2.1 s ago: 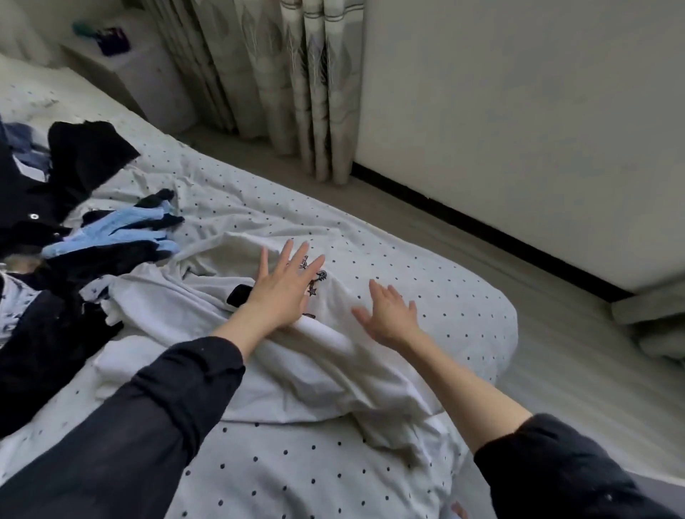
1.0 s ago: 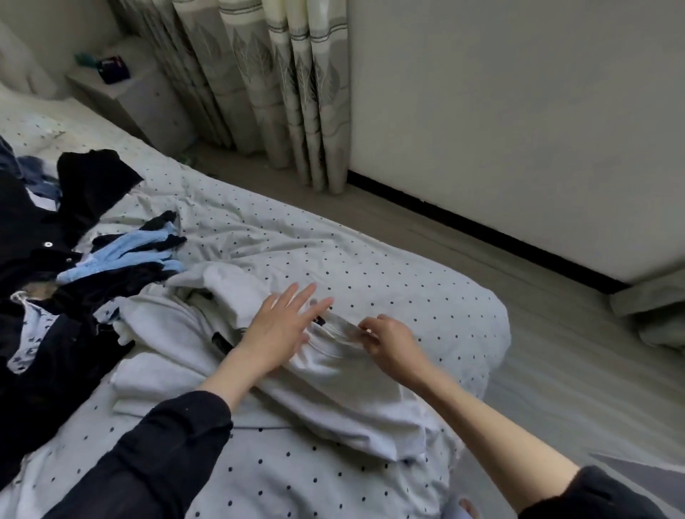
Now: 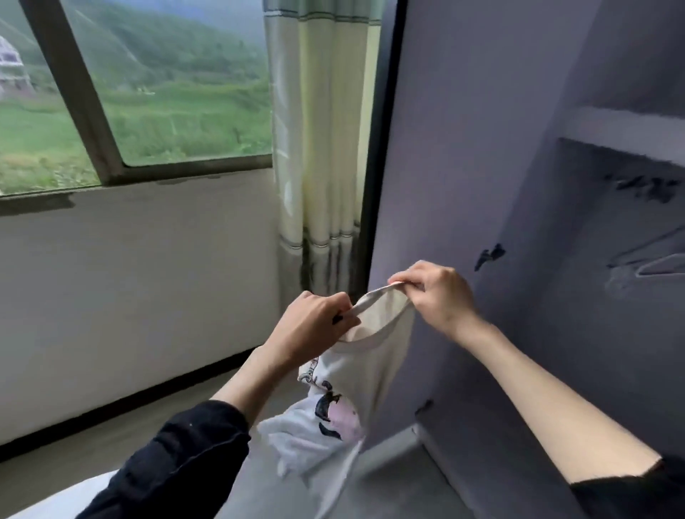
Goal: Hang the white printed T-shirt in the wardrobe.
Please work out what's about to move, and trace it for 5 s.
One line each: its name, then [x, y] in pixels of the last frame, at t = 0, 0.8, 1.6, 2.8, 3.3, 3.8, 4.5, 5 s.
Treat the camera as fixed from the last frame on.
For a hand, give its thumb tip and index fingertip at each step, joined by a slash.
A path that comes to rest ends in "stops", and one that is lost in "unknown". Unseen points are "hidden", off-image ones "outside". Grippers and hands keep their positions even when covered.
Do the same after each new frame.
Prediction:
white printed T-shirt: [337, 407] [497, 390] [600, 398] [564, 318] [601, 328] [633, 357] [636, 381] [629, 368]
left hand: [361, 312]/[349, 308] [496, 327]/[492, 324] [562, 319]/[558, 321] [579, 271]/[578, 273] [597, 285]/[595, 288] [632, 313]/[632, 316] [634, 319]/[634, 319] [630, 322]/[630, 321]
right hand: [400, 282]/[388, 283] [621, 289]/[603, 287] outside outside outside outside outside outside

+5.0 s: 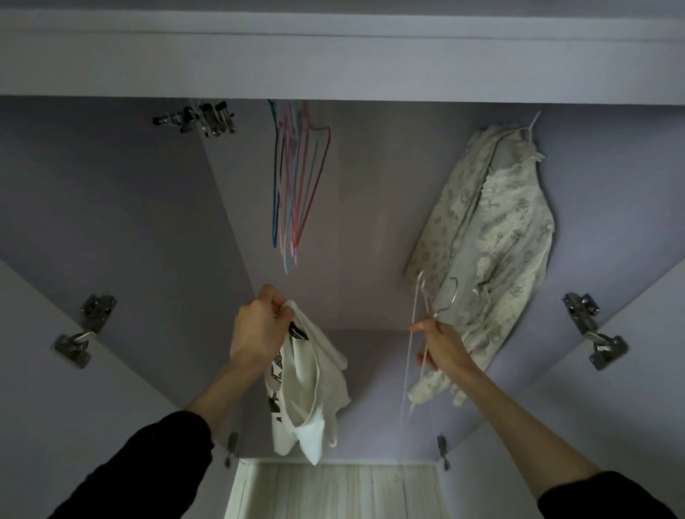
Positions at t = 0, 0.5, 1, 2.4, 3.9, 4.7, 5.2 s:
white printed T-shirt: [307, 385] [305, 401] [300, 412] [304, 388] [344, 386] [320, 381] [326, 377]
white wire hanger: [422, 337] [408, 328] [399, 321] [356, 311] [308, 279] [281, 287] [279, 300]
left hand: [283, 305]/[282, 306] [283, 306]/[281, 309] [266, 313]/[265, 316] [339, 288]/[339, 284] [276, 279]/[277, 295] [254, 276]/[270, 289] [270, 281]/[279, 293]
right hand: [426, 321]/[408, 330] [424, 311]/[413, 314] [415, 310]/[402, 311] [357, 289]/[347, 289] [423, 263]/[413, 255] [414, 268]/[411, 265] [437, 272]/[432, 270]

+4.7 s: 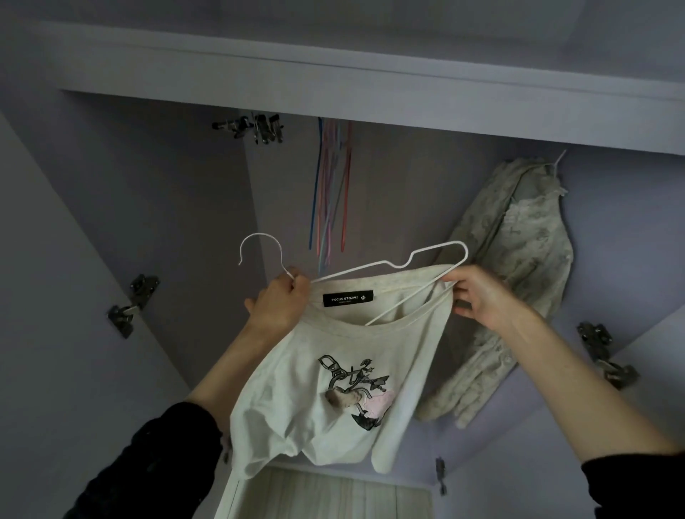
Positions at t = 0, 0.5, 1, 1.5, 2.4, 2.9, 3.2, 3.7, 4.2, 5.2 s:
white printed T-shirt: [342, 375] [348, 372] [337, 384] [317, 397] [347, 385] [357, 382] [349, 389] [314, 397] [329, 397] [480, 358]
white wire hanger: [316, 284] [314, 295] [326, 311] [319, 317] [360, 309] [379, 297] [358, 302] [326, 316] [338, 314] [496, 233]
left hand: [294, 271]/[305, 284] [308, 277]/[314, 289] [323, 289]/[324, 299] [318, 290]/[322, 293] [250, 344]/[245, 351] [267, 336]/[268, 318] [296, 315]/[299, 314] [247, 343]/[265, 322] [263, 337]/[277, 319] [409, 212]/[467, 156]
right hand: [439, 281]/[435, 277] [458, 288]/[454, 285] [418, 291]/[414, 302] [392, 332]/[383, 338] [441, 300]/[438, 292] [448, 298]/[453, 303] [422, 301]/[434, 309] [417, 346]/[415, 342] [404, 338]/[401, 329] [530, 269]/[528, 276]

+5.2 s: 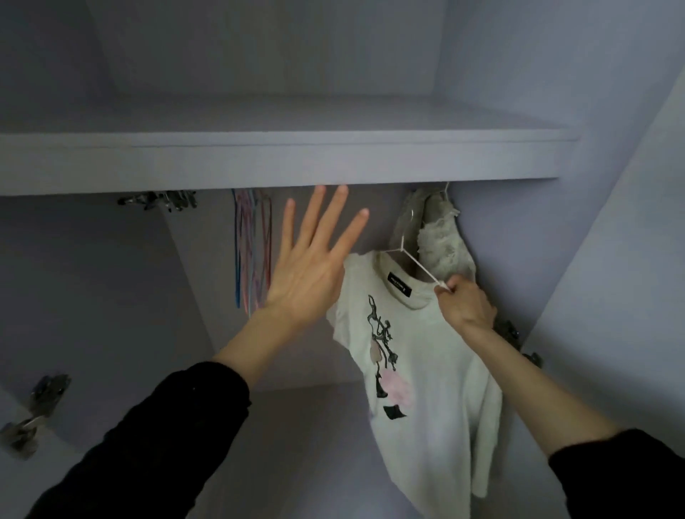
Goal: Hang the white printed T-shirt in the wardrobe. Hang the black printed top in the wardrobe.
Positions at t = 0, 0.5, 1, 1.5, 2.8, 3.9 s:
white printed T-shirt: [417, 375] [418, 296] [424, 296] [471, 418] stops
white wire hanger: [407, 257] [440, 193] [452, 200] hidden hidden hidden
left hand: [320, 256]/[353, 202] [322, 222]/[374, 158] [320, 219]/[372, 160] [324, 271]/[336, 218] unknown
right hand: [440, 284]/[441, 290] [434, 213]/[434, 219] [451, 229]/[456, 238] [368, 299]/[368, 278] unknown

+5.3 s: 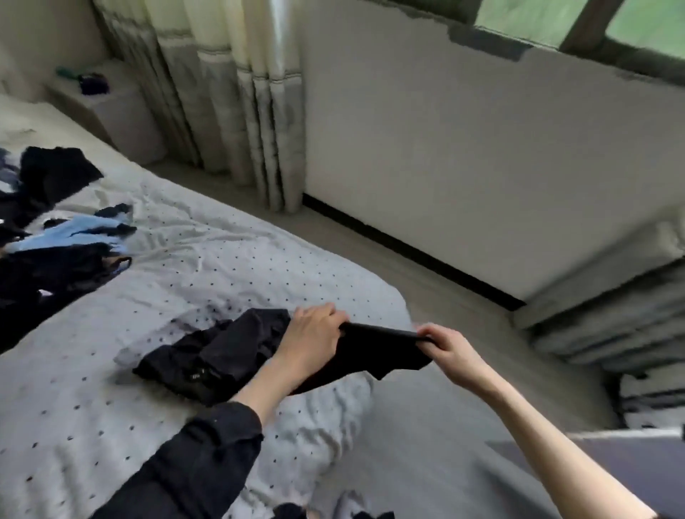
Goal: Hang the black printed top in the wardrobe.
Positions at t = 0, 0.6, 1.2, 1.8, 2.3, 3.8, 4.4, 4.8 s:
black printed top with star collar: [273, 353] outside outside outside outside hidden outside hidden
left hand: [337, 321]/[348, 313] outside outside unknown
right hand: [418, 342]/[413, 346] outside outside unknown

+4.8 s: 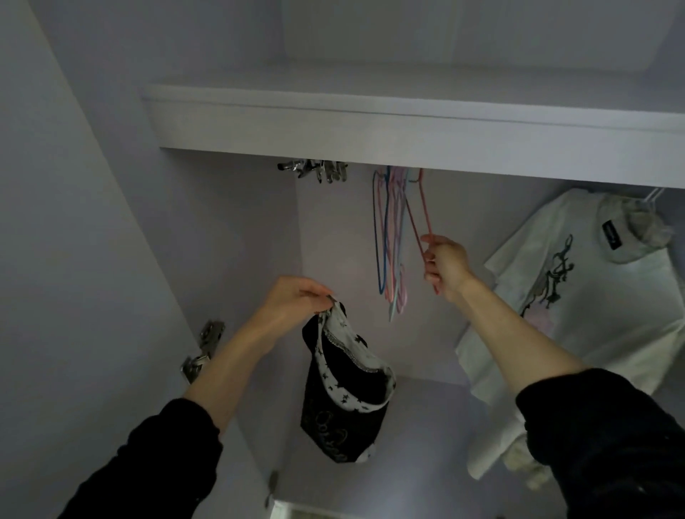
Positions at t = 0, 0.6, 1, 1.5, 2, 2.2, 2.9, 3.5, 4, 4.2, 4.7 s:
black printed top with star collar: [345, 391] [400, 476] outside outside outside outside outside outside outside outside outside
coral pink hanger: [424, 230] [536, 349] [598, 517] outside outside outside outside [407, 419] [482, 457] [453, 448] [429, 415]
left hand: [329, 302]/[335, 295] [374, 360]/[373, 352] [403, 422]/[408, 422] [380, 412]/[384, 419] [473, 444]/[475, 433] [461, 446]/[470, 435] [393, 439]/[410, 440] [318, 401]/[347, 391] [398, 401]/[411, 406] [369, 393]/[376, 401] [371, 397]/[370, 396]
right hand: [436, 256]/[422, 241] [522, 382]/[550, 422] [594, 433]/[571, 453] [579, 411]/[561, 464] [543, 409]/[533, 475] [592, 429]/[521, 451] [452, 451]/[468, 467] [573, 433]/[573, 433] [516, 423]/[546, 449] [530, 457]/[526, 449] [533, 391]/[529, 374]

